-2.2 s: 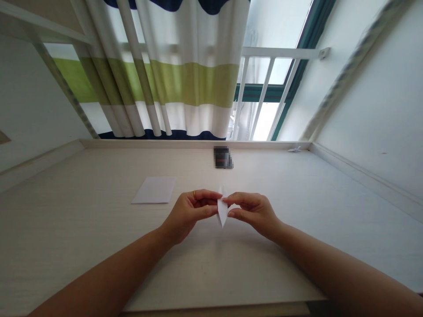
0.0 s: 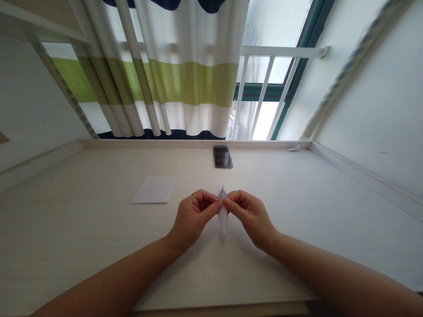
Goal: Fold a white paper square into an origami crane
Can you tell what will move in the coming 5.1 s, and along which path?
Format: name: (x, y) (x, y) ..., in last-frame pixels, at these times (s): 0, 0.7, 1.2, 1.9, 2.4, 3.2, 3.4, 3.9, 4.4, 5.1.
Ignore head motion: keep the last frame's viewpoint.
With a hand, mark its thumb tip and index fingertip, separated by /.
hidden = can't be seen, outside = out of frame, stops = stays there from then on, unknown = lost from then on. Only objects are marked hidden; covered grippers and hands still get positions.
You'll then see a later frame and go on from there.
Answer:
partly folded white paper crane: (223, 210) (221, 209) (221, 215) (220, 217) (220, 217) (220, 209) (220, 206) (226, 202) (214, 199) (220, 205)
left hand: (223, 202)/(217, 202) (221, 199)/(215, 194) (223, 200)/(222, 202) (219, 197)/(219, 203) (224, 203)/(220, 208) (221, 199)/(219, 195) (221, 198)/(218, 195) (226, 204)/(226, 208) (223, 199)/(218, 204) (222, 199)/(224, 203)
right hand: (225, 201)/(229, 205) (223, 203)/(229, 204) (220, 208)/(232, 204) (218, 210)/(228, 201) (218, 211)/(227, 201) (220, 202)/(222, 203) (219, 203)/(220, 208) (228, 202)/(230, 213) (218, 216)/(219, 219) (229, 208)/(219, 205)

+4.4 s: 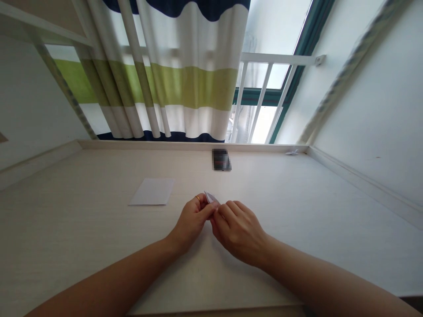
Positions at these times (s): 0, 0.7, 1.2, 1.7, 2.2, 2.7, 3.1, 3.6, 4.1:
partly folded white paper crane: (213, 202) (219, 208) (219, 212) (222, 205) (221, 200) stops
left hand: (221, 201)/(216, 206) (220, 201)/(222, 205) (222, 205)/(226, 207) (218, 206)/(220, 203) (222, 209)/(219, 210) (222, 206)/(216, 209) (219, 202)/(219, 204) (220, 203)/(216, 205) (221, 205)/(216, 200)
right hand: (216, 218)/(217, 221) (227, 210)/(217, 207) (226, 213)/(220, 215) (227, 207)/(223, 209) (225, 207)/(227, 211) (222, 205)/(224, 212) (226, 207)/(225, 207) (221, 205)/(223, 207) (221, 205)/(224, 208)

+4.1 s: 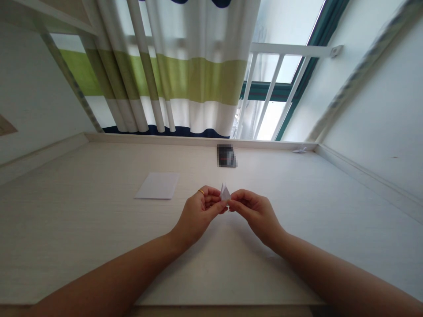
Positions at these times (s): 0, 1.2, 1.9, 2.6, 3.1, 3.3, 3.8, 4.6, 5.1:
left hand: (229, 201)/(222, 196) (229, 203)/(221, 202) (226, 198)/(222, 199) (227, 200)/(228, 197) (231, 205)/(227, 199) (231, 206)/(227, 200) (231, 209)/(224, 201) (233, 212)/(229, 207) (229, 209)/(223, 202)
right hand: (228, 201)/(231, 204) (227, 202)/(235, 203) (226, 202)/(230, 200) (230, 197)/(232, 196) (231, 200)/(230, 201) (231, 200)/(231, 201) (230, 202)/(232, 204) (234, 205)/(240, 208) (233, 206)/(237, 203)

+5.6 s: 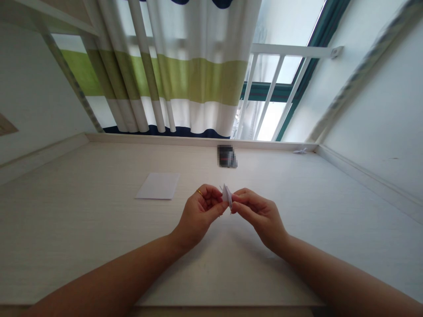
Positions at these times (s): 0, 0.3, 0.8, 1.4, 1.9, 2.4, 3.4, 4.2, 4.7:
partly folded white paper crane: (227, 197) (231, 198) (228, 196) (230, 196) (230, 195) (232, 198) (234, 205) (231, 204) (229, 204)
left hand: (230, 203)/(221, 198) (232, 206)/(223, 200) (230, 203)/(224, 196) (230, 204)/(228, 200) (229, 204)/(223, 200) (229, 207)/(225, 194) (230, 209)/(229, 207) (231, 210)/(219, 200) (229, 206)/(223, 193)
right hand: (233, 207)/(232, 205) (229, 208)/(230, 208) (230, 205)/(235, 203) (233, 204)/(240, 198) (233, 207)/(237, 200) (235, 209)/(234, 201) (240, 212)/(240, 214) (232, 210)/(235, 204) (232, 208)/(233, 209)

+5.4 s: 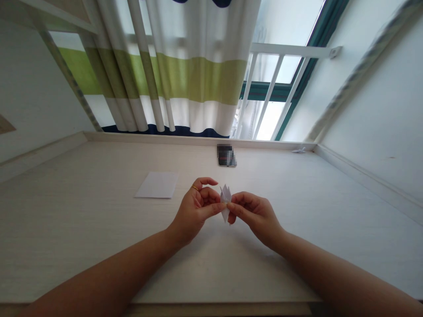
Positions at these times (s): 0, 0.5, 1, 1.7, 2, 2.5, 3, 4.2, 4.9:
left hand: (227, 204)/(217, 185) (229, 206)/(215, 191) (228, 202)/(214, 191) (232, 206)/(227, 202) (229, 201)/(230, 198) (228, 200)/(222, 197) (228, 202)/(222, 193) (224, 204)/(225, 199) (223, 206)/(228, 206)
right hand: (229, 205)/(229, 206) (230, 208)/(235, 215) (229, 209)/(232, 214) (229, 212)/(230, 215) (232, 204)/(239, 204) (233, 201)/(235, 197) (233, 201)/(235, 197) (232, 202)/(235, 194) (232, 200)/(235, 201)

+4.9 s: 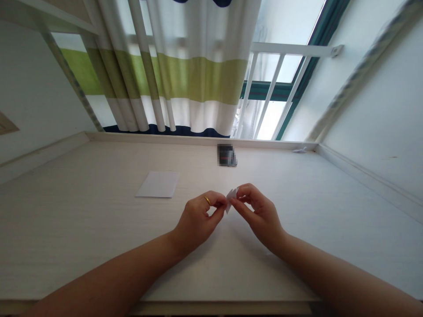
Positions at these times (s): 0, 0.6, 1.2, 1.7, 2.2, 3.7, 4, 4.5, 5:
left hand: (224, 206)/(229, 205) (226, 205)/(229, 204) (224, 207)/(228, 204) (226, 204)/(224, 201) (231, 205)/(228, 199) (231, 209)/(224, 207) (231, 207)/(217, 198) (230, 206)/(218, 197) (230, 206)/(215, 193)
right hand: (232, 200)/(236, 200) (234, 200)/(235, 187) (237, 197)/(238, 199) (234, 199)/(231, 201) (232, 206)/(230, 204) (236, 209)/(234, 216) (234, 205)/(240, 196) (230, 205)/(231, 213) (228, 208)/(233, 218)

